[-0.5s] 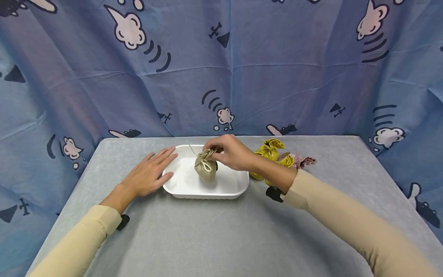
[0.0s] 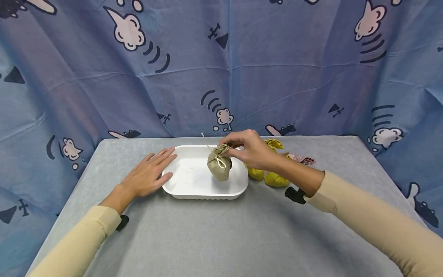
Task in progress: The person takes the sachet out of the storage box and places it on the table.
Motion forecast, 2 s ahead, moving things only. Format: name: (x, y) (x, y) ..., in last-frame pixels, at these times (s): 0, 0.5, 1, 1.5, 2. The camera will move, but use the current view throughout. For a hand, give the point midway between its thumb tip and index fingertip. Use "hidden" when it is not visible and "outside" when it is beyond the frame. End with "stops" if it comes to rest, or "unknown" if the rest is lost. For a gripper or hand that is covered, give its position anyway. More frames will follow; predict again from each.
beige drawstring sachet: (219, 165) (239, 168) (258, 177) (262, 183) (261, 190)
right hand: (228, 151) (250, 153) (268, 163) (274, 171) (271, 179)

